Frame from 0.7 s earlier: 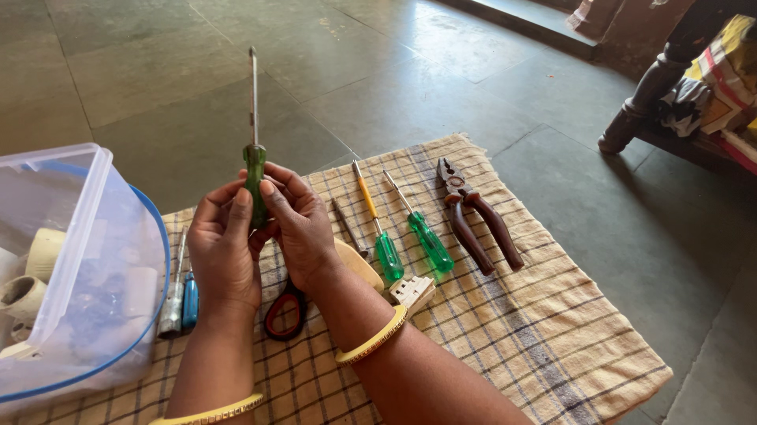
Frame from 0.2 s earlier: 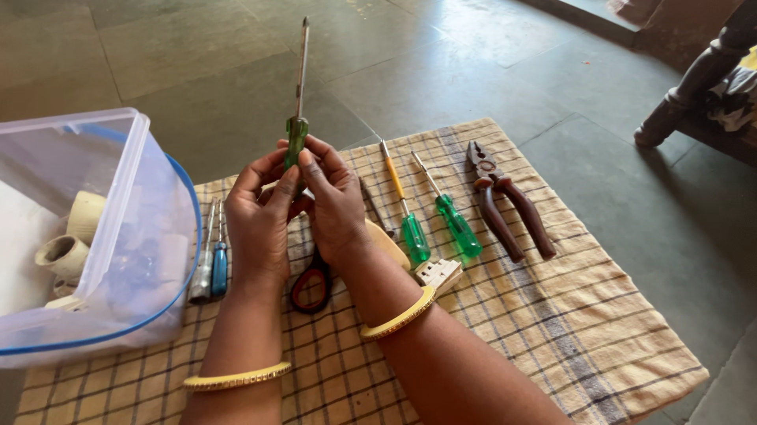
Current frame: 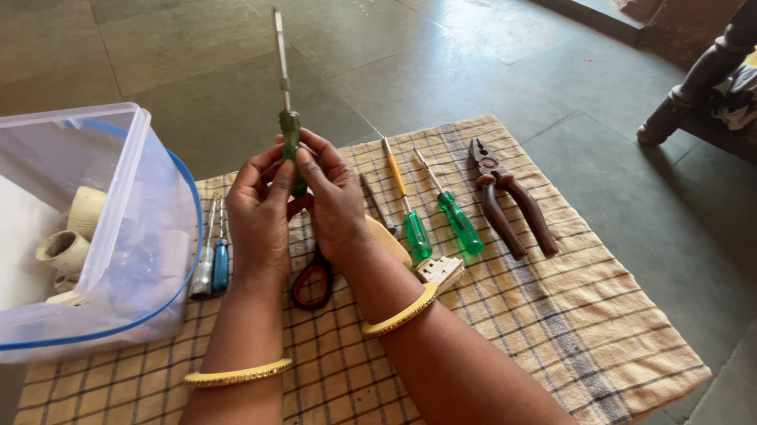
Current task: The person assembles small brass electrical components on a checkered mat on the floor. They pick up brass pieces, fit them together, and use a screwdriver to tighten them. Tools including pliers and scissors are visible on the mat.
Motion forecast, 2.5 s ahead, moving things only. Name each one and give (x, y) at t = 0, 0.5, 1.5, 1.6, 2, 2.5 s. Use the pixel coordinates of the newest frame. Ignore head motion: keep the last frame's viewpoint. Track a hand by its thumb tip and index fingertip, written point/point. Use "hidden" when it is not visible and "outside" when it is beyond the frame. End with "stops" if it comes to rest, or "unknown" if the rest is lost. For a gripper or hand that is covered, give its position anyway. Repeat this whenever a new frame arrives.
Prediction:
large screwdriver with dark green handle: (289, 118) (277, 123) (272, 131) (273, 130) (267, 132) (277, 133)
left hand: (291, 163)/(288, 148) (279, 165)/(283, 152) (274, 163)/(282, 157) (276, 162)/(283, 155) (288, 163)/(280, 155) (276, 161)/(290, 147)
right hand: (302, 154)/(294, 132) (293, 160)/(287, 135) (293, 163)/(279, 147) (294, 163)/(281, 146) (288, 163)/(276, 146) (291, 159)/(283, 138)

